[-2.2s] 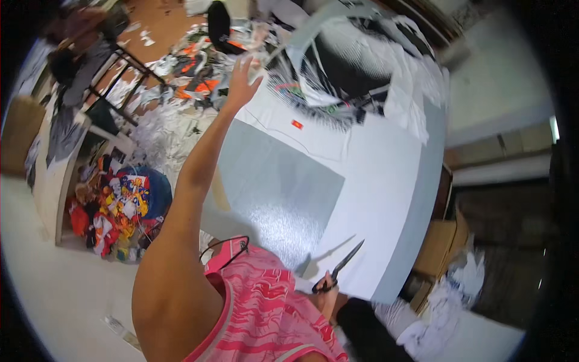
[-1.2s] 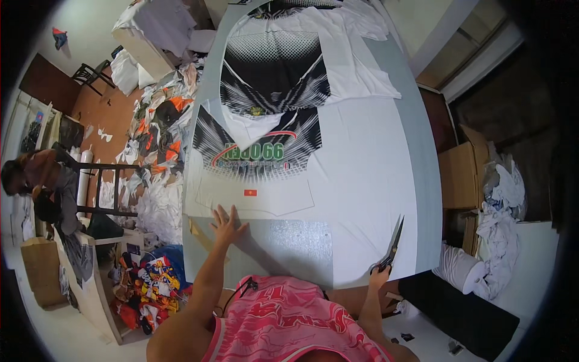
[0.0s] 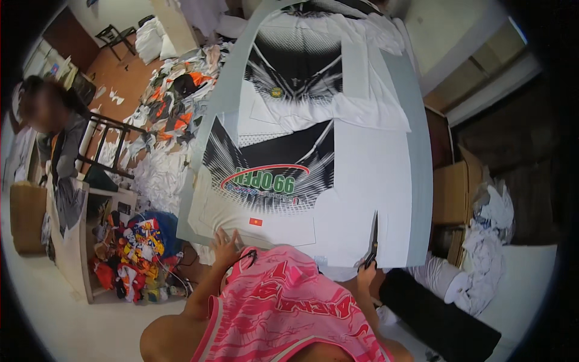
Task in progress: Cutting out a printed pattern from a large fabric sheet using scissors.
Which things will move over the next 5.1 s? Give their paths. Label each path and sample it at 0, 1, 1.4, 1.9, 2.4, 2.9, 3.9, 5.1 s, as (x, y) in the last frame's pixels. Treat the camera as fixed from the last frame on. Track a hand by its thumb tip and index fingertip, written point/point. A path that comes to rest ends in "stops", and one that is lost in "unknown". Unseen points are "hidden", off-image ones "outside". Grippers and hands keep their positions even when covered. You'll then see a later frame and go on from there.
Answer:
large black scissors: (373, 248) (369, 100) (364, 81) (373, 87) (383, 94) (373, 239) (313, 288) (313, 280)
large white printed fabric sheet: (312, 131) (314, 127) (306, 121) (301, 163) (305, 108) (328, 201) stops
black and white 99 OPEN jersey panel: (267, 172) (270, 179) (272, 165) (262, 199) (273, 169) (266, 159) stops
left hand: (246, 248)/(234, 229) (244, 104)/(242, 88) (234, 73)/(241, 66) unknown
right hand: (364, 262)/(374, 257) (374, 114)/(379, 114) (360, 90)/(366, 94) (367, 72)/(373, 72) (380, 111)/(385, 110) (360, 253)/(358, 256) (311, 306)/(313, 311) (310, 292)/(312, 302)

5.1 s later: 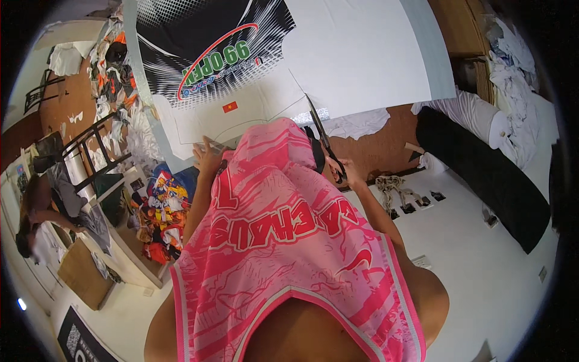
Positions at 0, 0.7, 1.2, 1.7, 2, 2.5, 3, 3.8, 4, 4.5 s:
large black scissors: (326, 142) (327, 128) (320, 116) (314, 110) (306, 102) (298, 97) (287, 94) (278, 85) (274, 82) (264, 70)
large white printed fabric sheet: (294, 45) (294, 45) (294, 45) (279, 27) (276, 18) (272, 15) (270, 11) outside stops
black and white 99 OPEN jersey panel: (215, 50) (215, 50) (215, 50) (212, 38) (215, 33) (213, 33) (217, 31) (213, 28) (212, 27) (207, 31)
right hand: (327, 159)/(335, 170) (328, 142)/(337, 153) (322, 132)/(333, 144) (315, 126)/(325, 139) (305, 119)/(315, 133) (293, 113)/(302, 127) (277, 109)/(284, 123) (265, 97)/(268, 114) (259, 91)/(260, 109) (247, 75)/(243, 94)

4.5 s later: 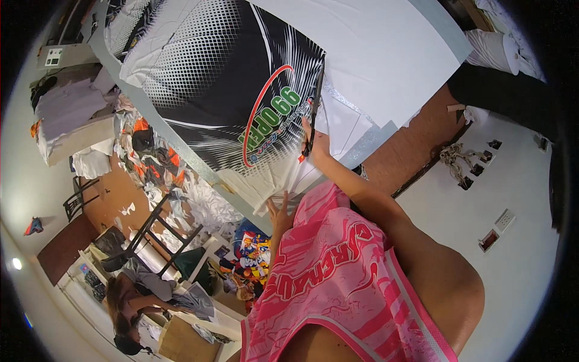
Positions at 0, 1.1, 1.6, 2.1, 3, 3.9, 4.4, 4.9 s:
large black scissors: (316, 109) (300, 96) (326, 113) (351, 96) (347, 77) (332, 62) (316, 50) (298, 36)
large white printed fabric sheet: (299, 41) hidden (301, 36) (294, 36) (253, 0) stops
right hand: (303, 120)/(308, 139) (289, 101)/(286, 122) (318, 126)/(324, 147) (353, 104)/(365, 121) (351, 91)/(369, 100) (332, 73)/(350, 81) (316, 59)/(334, 66) (298, 42)/(316, 50)

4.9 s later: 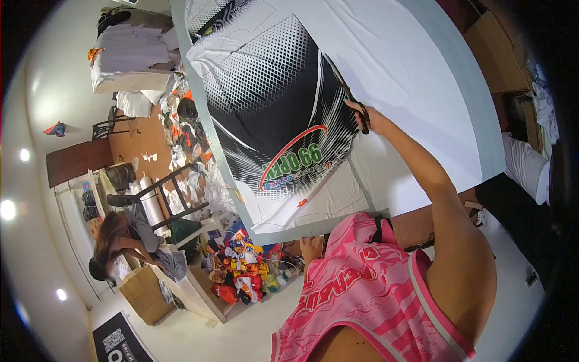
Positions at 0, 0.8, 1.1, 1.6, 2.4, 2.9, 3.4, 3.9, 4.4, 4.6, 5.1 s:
large black scissors: (350, 97) (332, 68) (328, 62) (320, 45) (313, 39) (336, 117) (346, 114) (348, 121) (346, 87) (347, 60) (385, 102)
large white printed fabric sheet: (335, 59) (335, 59) (335, 59) (335, 59) (335, 59) (315, 48) (285, 56) (248, 41) (243, 39) (245, 41) (251, 48)
black and white 99 OPEN jersey panel: (276, 122) (276, 122) (276, 122) (276, 122) (276, 122) (279, 119) (282, 118) (271, 121) (267, 126) (269, 132) (274, 147)
left hand: (321, 239)/(314, 235) (324, 243)/(321, 239) (322, 241)/(318, 238) (321, 243)/(321, 238) (320, 240)/(316, 235) (307, 213)/(284, 210) (324, 209)/(296, 211) (287, 188)/(263, 193) (285, 182)/(259, 183) unknown
right hand: (346, 103)/(359, 116) (329, 74)/(341, 88) (323, 65)/(336, 78) (315, 49)/(329, 59) (309, 46)/(322, 55) (351, 133)/(353, 125) (362, 128)/(362, 119) (363, 134)/(367, 124) (368, 106)/(367, 100) (367, 85)/(367, 79) (395, 126)/(399, 121)

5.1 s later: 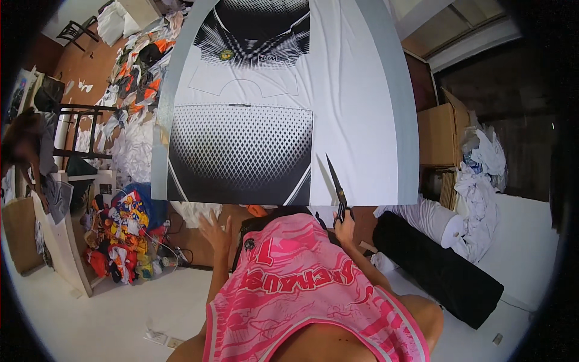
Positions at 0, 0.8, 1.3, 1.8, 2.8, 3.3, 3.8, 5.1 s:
large black scissors: (340, 194) (350, 185) (345, 167) (336, 144) (331, 142) (321, 139) (312, 136) (275, 128)
large white printed fabric sheet: (289, 91) (279, 105) (279, 68) stops
left hand: (232, 217)/(212, 207) (247, 213)/(223, 205) (281, 187)/(275, 172) (282, 190)/(282, 172) (282, 189)/(282, 171) (283, 188)/(283, 171) (285, 188)/(285, 170) (288, 185)/(286, 169)
right hand: (337, 213)/(341, 211) (350, 206)/(353, 203) (357, 180)/(365, 183) (351, 152)/(359, 152) (345, 149)/(354, 146) (336, 146)/(346, 144) (326, 144)/(338, 141) (288, 137)/(301, 135)

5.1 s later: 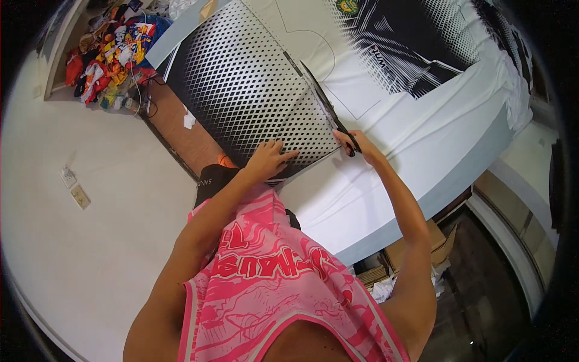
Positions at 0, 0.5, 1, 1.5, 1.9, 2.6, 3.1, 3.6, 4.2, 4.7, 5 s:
large black scissors: (332, 113) (326, 100) (320, 91) (314, 80) (306, 66) (292, 45) (285, 35) (322, 34) (317, 172) (308, 188) (308, 192)
black and white 99 OPEN jersey panel: (244, 100) (244, 100) (244, 100) (244, 100) (244, 100) (244, 100) (244, 100) (254, 95) (260, 104) outside hidden
left hand: (285, 165)/(299, 153) (281, 132)/(283, 114) (270, 94)/(255, 72) (271, 96)/(256, 74) (272, 98)/(258, 75) unknown
right hand: (333, 133)/(343, 145) (328, 121)/(341, 133) (321, 113)/(332, 125) (317, 105)/(327, 116) (308, 90)/(321, 101) (295, 63)/(311, 77) (286, 49)/(304, 61) (317, 55)/(328, 74) (305, 179)/(299, 195) (293, 189)/(283, 201) (290, 191)/(281, 198)

